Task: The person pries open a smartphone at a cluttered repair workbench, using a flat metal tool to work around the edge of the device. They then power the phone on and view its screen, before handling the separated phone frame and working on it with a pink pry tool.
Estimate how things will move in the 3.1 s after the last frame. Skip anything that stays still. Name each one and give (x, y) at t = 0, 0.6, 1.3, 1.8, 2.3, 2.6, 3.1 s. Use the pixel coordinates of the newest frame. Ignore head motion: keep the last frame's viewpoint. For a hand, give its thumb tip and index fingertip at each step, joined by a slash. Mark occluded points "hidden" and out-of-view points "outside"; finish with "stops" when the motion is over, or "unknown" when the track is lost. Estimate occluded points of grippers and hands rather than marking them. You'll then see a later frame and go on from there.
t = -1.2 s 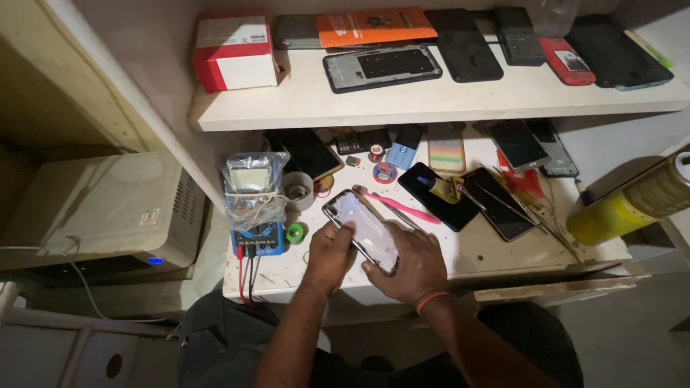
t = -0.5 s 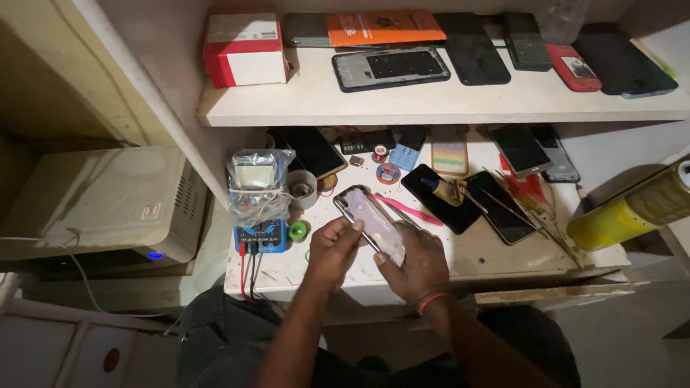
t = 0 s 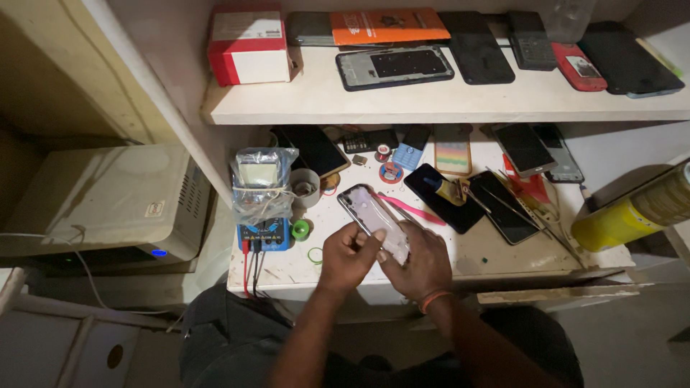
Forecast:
lavender smartphone with reflective back: (374, 223) (371, 222) (370, 224) (374, 217) (375, 210) (368, 202) (376, 200)
left hand: (381, 236)/(379, 239) (367, 232)/(361, 242) (352, 216)/(358, 227) (376, 240)/(366, 242) (378, 240)/(375, 217) (369, 229)/(372, 213) (377, 245)/(368, 199)
right hand: (382, 254)/(401, 223) (370, 260)/(398, 219) (372, 264)/(402, 220) (371, 259)/(400, 215) (370, 257)/(393, 215) (392, 227)/(390, 214) (405, 219)/(394, 226)

